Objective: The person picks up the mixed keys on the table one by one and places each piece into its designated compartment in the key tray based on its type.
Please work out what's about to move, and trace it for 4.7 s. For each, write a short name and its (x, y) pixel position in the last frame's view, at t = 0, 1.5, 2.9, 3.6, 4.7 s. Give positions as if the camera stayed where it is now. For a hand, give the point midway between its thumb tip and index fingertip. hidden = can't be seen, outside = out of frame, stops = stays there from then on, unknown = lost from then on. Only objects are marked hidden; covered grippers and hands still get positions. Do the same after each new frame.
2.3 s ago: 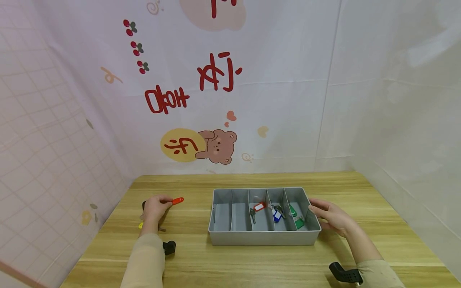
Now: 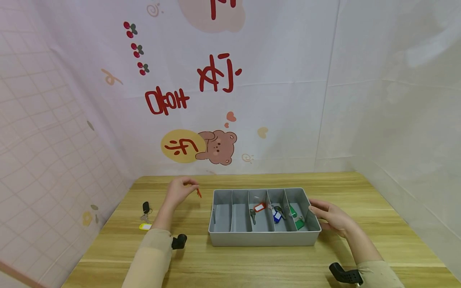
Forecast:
key with red tag: (199, 193) (220, 186) (258, 199) (261, 209) (258, 224)
left hand: (198, 186) (220, 177) (262, 193) (265, 201) (264, 200)

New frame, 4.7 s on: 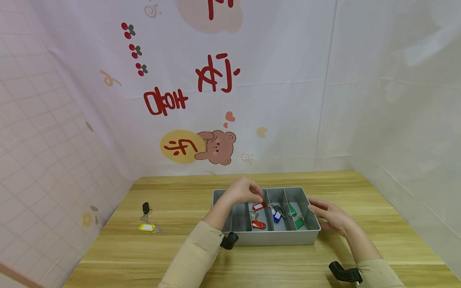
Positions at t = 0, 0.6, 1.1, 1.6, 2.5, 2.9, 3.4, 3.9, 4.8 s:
left hand: (263, 199) (265, 199) (262, 197) (255, 196) (236, 198) (225, 199) (209, 200) (190, 202) (165, 209)

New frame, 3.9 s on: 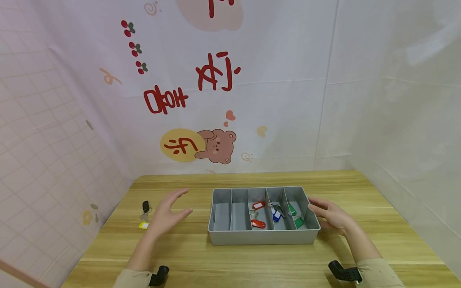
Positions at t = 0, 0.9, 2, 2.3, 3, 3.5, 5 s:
key with yellow tag: (144, 226) (144, 226) (144, 226) (153, 226) (153, 227) (148, 230) (172, 214)
left hand: (190, 201) (164, 208) (153, 221) (153, 223) (153, 225) (153, 224) (171, 207)

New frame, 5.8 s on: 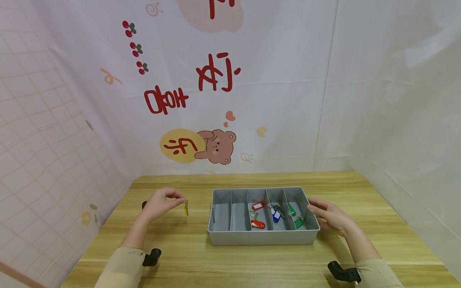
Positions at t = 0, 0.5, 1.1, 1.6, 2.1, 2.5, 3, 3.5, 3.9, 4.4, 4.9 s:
key with yellow tag: (186, 207) (195, 204) (211, 200) (223, 200) (232, 201) (236, 202) (237, 203) (237, 205) (240, 210) stops
left hand: (184, 201) (194, 198) (210, 193) (225, 192) (233, 193) (237, 194) (239, 194) (238, 197) (239, 196) (238, 189) (235, 189)

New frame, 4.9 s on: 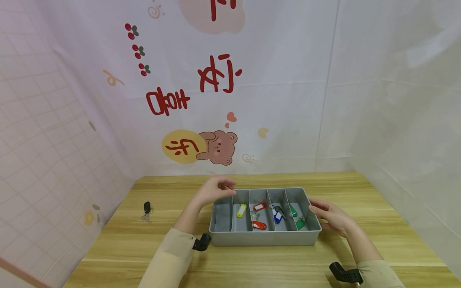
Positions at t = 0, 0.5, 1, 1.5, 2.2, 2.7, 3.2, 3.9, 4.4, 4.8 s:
left hand: (236, 190) (231, 192) (220, 191) (209, 191) (189, 194) (173, 197) (159, 197) (150, 200) (147, 205) (145, 209)

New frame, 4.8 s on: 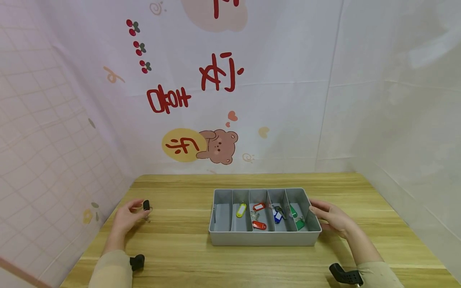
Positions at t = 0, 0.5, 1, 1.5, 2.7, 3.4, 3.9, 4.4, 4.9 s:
key with black tag: (146, 207) (147, 208) (147, 207) (147, 207) (151, 210) (165, 206) (177, 200) (186, 194) (197, 193)
left hand: (145, 207) (145, 210) (144, 212) (143, 213) (148, 210) (160, 201) (172, 194) (182, 188) (193, 186)

